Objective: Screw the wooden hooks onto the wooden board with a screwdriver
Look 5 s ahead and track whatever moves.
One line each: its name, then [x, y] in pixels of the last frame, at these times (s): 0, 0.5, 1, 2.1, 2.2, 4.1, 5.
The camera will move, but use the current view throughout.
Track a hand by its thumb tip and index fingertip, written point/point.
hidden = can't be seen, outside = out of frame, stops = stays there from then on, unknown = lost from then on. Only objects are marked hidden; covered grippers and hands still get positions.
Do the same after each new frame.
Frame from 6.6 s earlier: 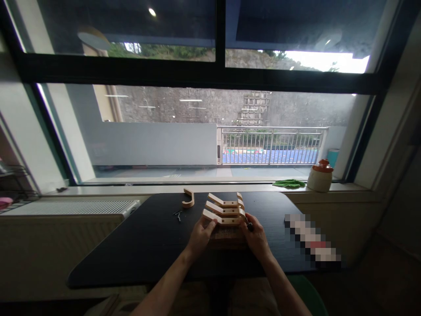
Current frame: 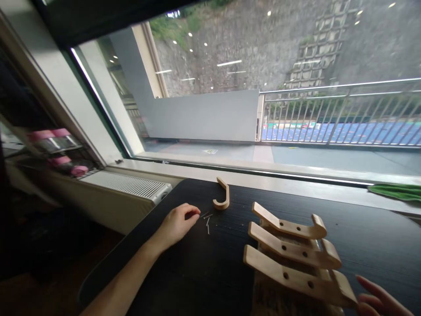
black-handled screwdriver: hidden hidden outside outside outside [350, 291] [322, 267]
small metal screw: [203, 215] [208, 215] hidden [295, 267] [296, 268] hidden hidden
left hand: [199, 214]/[200, 214] [210, 212]/[209, 213] [234, 202]/[234, 195] [298, 264]/[297, 277] [299, 267]/[301, 280] [294, 273]/[293, 285] [293, 269]/[289, 281]

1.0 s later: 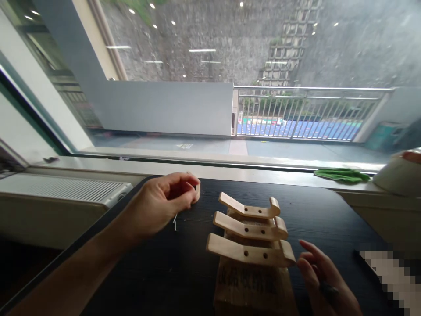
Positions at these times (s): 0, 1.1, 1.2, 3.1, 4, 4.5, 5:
black-handled screwdriver: [328, 291] [325, 290] [326, 291] [285, 257] [268, 243] [253, 236] [252, 234]
small metal screw: hidden [251, 248] [251, 248] hidden hidden hidden [244, 254]
left hand: [196, 196]/[198, 189] [253, 244]/[252, 256] [254, 246]/[255, 258] [250, 253]/[249, 263] [249, 250]/[245, 261] unknown
right hand: [303, 264]/[303, 246] [305, 264]/[303, 246] [305, 264]/[303, 246] [294, 262]/[279, 259] [284, 250]/[270, 255] [270, 238]/[248, 227] [266, 235]/[243, 224]

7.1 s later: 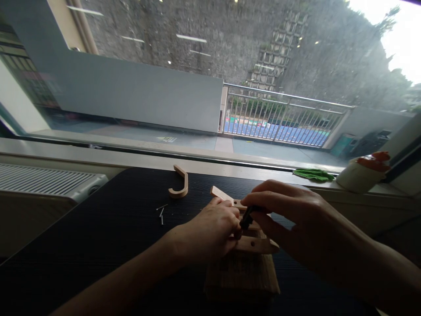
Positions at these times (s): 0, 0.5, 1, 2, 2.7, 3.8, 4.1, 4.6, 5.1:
black-handled screwdriver: [246, 220] [246, 221] [246, 222] [246, 220] [245, 221] [254, 216] [251, 213] [248, 214] [245, 211]
left hand: [240, 239]/[237, 245] [241, 239]/[237, 247] [246, 238]/[245, 245] [243, 240]/[241, 246] [242, 239]/[238, 246] [249, 238]/[253, 243] [245, 236]/[250, 244] [245, 235]/[247, 242] [245, 230]/[243, 241]
right hand: [261, 221]/[241, 210] [259, 222]/[244, 215] [259, 220]/[241, 213] [261, 216]/[240, 211] [259, 217]/[243, 213] [265, 220]/[247, 209] [261, 215]/[247, 204] [269, 189]/[262, 176] [259, 203]/[256, 202]

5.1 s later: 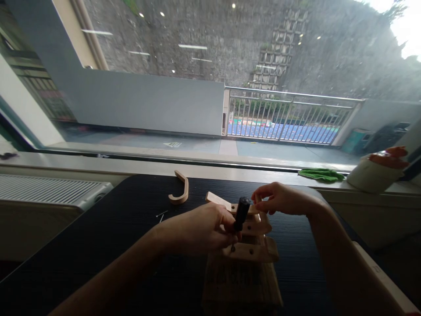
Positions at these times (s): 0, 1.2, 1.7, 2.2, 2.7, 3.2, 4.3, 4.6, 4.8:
wooden hook with two holes: [243, 251] [227, 221] [225, 220] stops
black-handled screwdriver: [241, 218] [221, 194] [220, 194] [219, 193] [220, 193] [217, 192] [219, 193] stops
small metal screw: [233, 248] [217, 218] stops
wooden board with hooks attached: [242, 267] [224, 232] stops
left hand: [240, 240]/[239, 251] [223, 213]/[221, 220] [222, 213]/[220, 220] [221, 212]/[224, 218] [218, 209]/[222, 213] [206, 188]/[213, 189] [222, 213]/[220, 220] stops
right hand: [258, 208]/[256, 207] [247, 217]/[248, 221] [245, 216]/[253, 221] [229, 180]/[215, 176] [227, 183]/[214, 178] [224, 182]/[213, 179] [224, 182]/[214, 178] [227, 181]/[210, 178] [224, 182]/[214, 178]

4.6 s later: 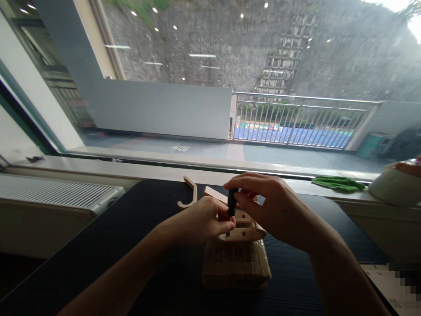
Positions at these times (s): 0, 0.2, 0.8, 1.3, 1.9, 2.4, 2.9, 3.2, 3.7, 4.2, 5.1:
right hand: [243, 194]/[224, 190] [239, 195]/[228, 190] [242, 195]/[225, 189] [240, 198]/[230, 195] [236, 198]/[228, 192] [239, 197]/[226, 189] [243, 197]/[226, 190] [238, 203]/[234, 195] [237, 200]/[232, 195] [239, 200]/[232, 196] [239, 199]/[228, 196]

